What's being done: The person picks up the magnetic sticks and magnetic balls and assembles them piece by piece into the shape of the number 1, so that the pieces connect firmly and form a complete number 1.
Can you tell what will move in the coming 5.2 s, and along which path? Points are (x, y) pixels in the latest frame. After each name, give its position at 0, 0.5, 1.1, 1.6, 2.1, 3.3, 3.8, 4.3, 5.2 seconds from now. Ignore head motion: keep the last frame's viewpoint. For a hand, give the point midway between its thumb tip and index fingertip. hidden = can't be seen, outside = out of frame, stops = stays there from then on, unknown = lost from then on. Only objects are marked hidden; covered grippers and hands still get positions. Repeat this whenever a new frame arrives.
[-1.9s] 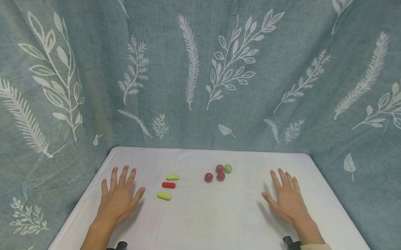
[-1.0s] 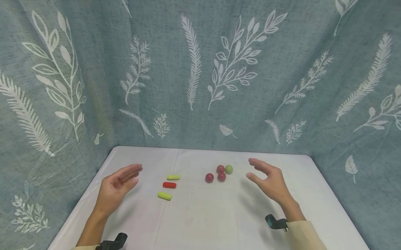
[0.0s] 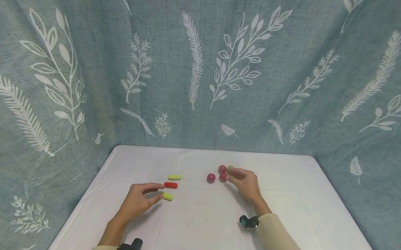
yellow-green magnetic stick: (166, 197) (166, 196) (174, 196) (196, 207) (211, 210) (214, 206) (214, 205) (214, 205) (224, 196)
red magnetic ball: (223, 178) (223, 178) (224, 179) (219, 189) (216, 189) (215, 193) (214, 194) (214, 193) (225, 185)
left hand: (157, 190) (161, 193) (171, 195) (191, 203) (204, 205) (206, 200) (206, 199) (206, 199) (197, 182)
right hand: (219, 172) (215, 174) (216, 177) (212, 186) (209, 186) (207, 190) (206, 190) (206, 190) (217, 182)

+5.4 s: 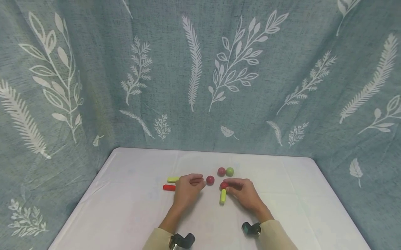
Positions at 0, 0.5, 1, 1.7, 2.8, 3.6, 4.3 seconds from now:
red magnetic ball: (210, 181) (210, 180) (211, 183) (216, 213) (223, 209) stops
left hand: (196, 178) (202, 175) (204, 180) (210, 209) (216, 206) (216, 205) (212, 195)
right hand: (216, 183) (216, 184) (216, 183) (216, 184) (215, 184) (220, 193) (218, 194)

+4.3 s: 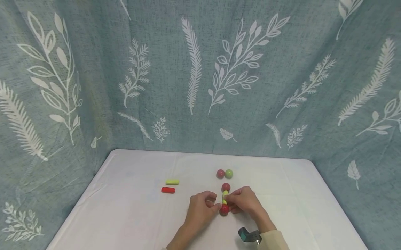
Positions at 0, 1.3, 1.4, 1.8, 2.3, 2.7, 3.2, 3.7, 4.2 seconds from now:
red magnetic ball: (220, 174) (221, 173) (221, 174) (214, 177) (209, 181) (207, 185) stops
left hand: (212, 199) (214, 170) (214, 171) (207, 174) (203, 179) (195, 178) (163, 184) (163, 188) (165, 191)

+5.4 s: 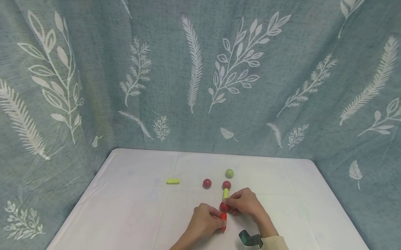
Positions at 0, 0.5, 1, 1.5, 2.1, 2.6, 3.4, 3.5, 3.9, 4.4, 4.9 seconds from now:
red magnetic ball: (207, 183) (207, 183) (207, 183) (207, 183) (207, 183) (207, 183) (208, 185) (209, 189) (213, 212) (222, 234) (222, 231)
left hand: (216, 217) (217, 215) (216, 214) (215, 213) (209, 207) (195, 182) (201, 183) (202, 186) (206, 209) (217, 230) (217, 227)

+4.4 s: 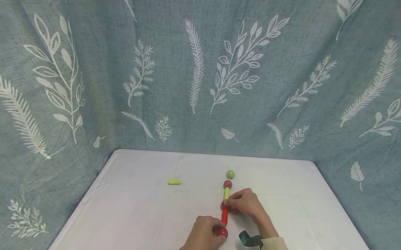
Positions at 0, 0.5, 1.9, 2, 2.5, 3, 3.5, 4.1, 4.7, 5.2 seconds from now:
yellow-green magnetic stick: (227, 194) (226, 195) (223, 192) (223, 192) (223, 192) (223, 192) (223, 192) (222, 192) (226, 191) (235, 191)
yellow-green magnetic stick: (174, 182) (174, 182) (174, 182) (174, 182) (174, 182) (174, 182) (174, 181) (186, 200) (211, 236) (219, 240)
red magnetic ball: (227, 185) (227, 184) (224, 183) (224, 183) (224, 183) (224, 183) (223, 183) (223, 183) (228, 183) (236, 182)
red magnetic ball: (224, 206) (224, 206) (222, 204) (222, 204) (223, 204) (223, 203) (223, 204) (222, 204) (224, 203) (232, 202)
red magnetic ball: (222, 233) (222, 231) (221, 231) (221, 231) (221, 231) (222, 230) (221, 231) (221, 230) (221, 228) (226, 226)
left hand: (218, 230) (218, 227) (203, 210) (193, 199) (165, 175) (167, 175) (170, 179) (181, 196) (206, 230) (212, 235)
right hand: (218, 200) (218, 199) (216, 195) (216, 195) (215, 195) (216, 195) (216, 195) (215, 196) (218, 195) (226, 194)

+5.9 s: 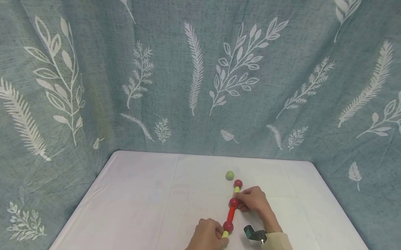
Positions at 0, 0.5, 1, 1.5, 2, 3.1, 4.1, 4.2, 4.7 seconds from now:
red magnetic stick: (231, 214) (232, 213) (232, 212) (234, 211) (234, 210) (235, 211) (233, 210) (234, 210) (230, 205)
red magnetic ball: (238, 183) (239, 183) (240, 183) (241, 182) (241, 182) (242, 181) (240, 181) (239, 180) (234, 176)
red magnetic ball: (234, 203) (234, 203) (235, 202) (236, 201) (236, 201) (237, 200) (236, 199) (236, 199) (232, 195)
red magnetic ball: (228, 226) (228, 226) (229, 225) (231, 223) (230, 223) (231, 223) (230, 222) (230, 222) (228, 218)
green magnetic ball: (230, 176) (230, 176) (230, 176) (230, 176) (230, 176) (230, 176) (229, 175) (227, 176) (215, 186)
left hand: (218, 235) (218, 233) (219, 232) (221, 231) (221, 231) (218, 170) (222, 172) (221, 172) (209, 183)
right hand: (227, 195) (229, 195) (227, 215) (222, 218) (223, 218) (223, 219) (223, 218) (223, 217) (220, 213)

